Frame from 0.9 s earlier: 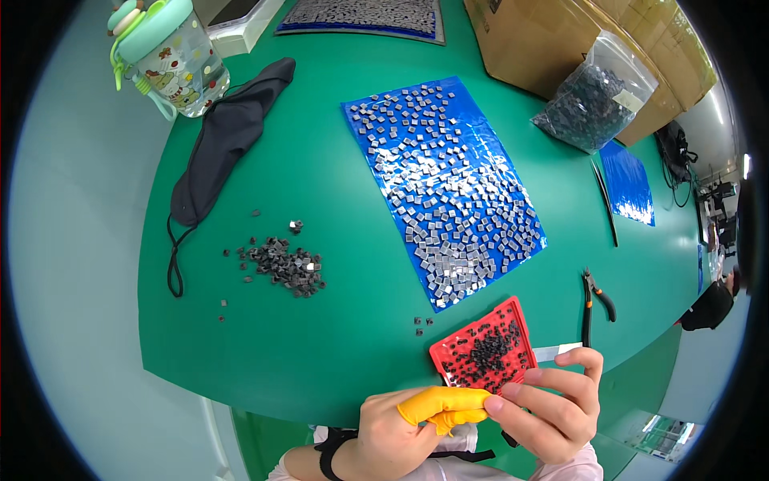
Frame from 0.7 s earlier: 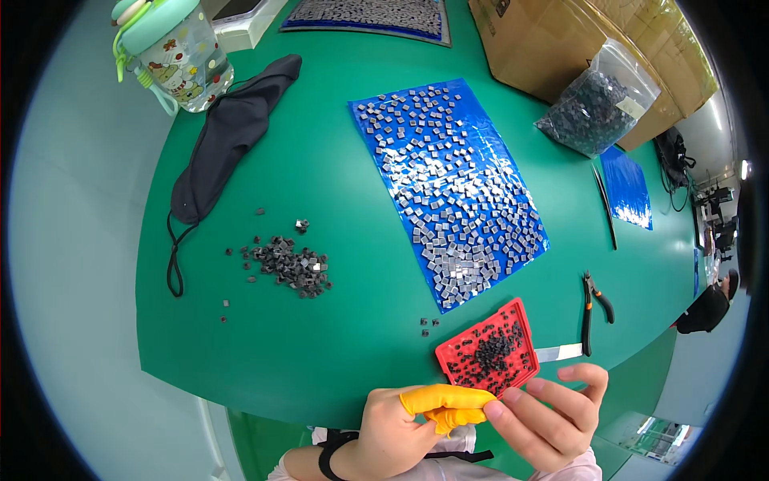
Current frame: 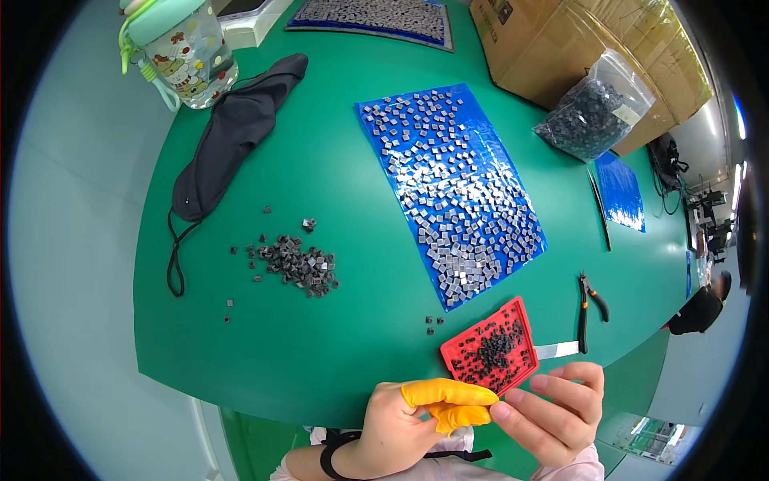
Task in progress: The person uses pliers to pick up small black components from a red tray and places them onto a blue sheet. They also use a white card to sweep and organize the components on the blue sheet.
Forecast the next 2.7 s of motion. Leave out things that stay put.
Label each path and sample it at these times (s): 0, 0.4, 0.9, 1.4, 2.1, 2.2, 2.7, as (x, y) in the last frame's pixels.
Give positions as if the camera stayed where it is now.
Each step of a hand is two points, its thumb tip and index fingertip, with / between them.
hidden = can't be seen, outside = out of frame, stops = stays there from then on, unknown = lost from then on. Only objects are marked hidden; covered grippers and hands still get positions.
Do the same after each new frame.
small square metal-topped component: hidden hidden (494, 446) (503, 366) (501, 278) (498, 277) (494, 276)
left hand: (462, 400)/(473, 393) (475, 434)/(485, 420) (475, 440)/(481, 422) (401, 360)/(406, 342) (418, 362)/(413, 339) (418, 367)/(413, 340) (426, 377)/(422, 348)
right hand: (498, 410)/(493, 409) (503, 432)/(492, 437) (505, 438)/(496, 445) (536, 335)/(540, 322) (519, 295)/(516, 282) (518, 294)/(515, 280) (519, 293)/(511, 277)

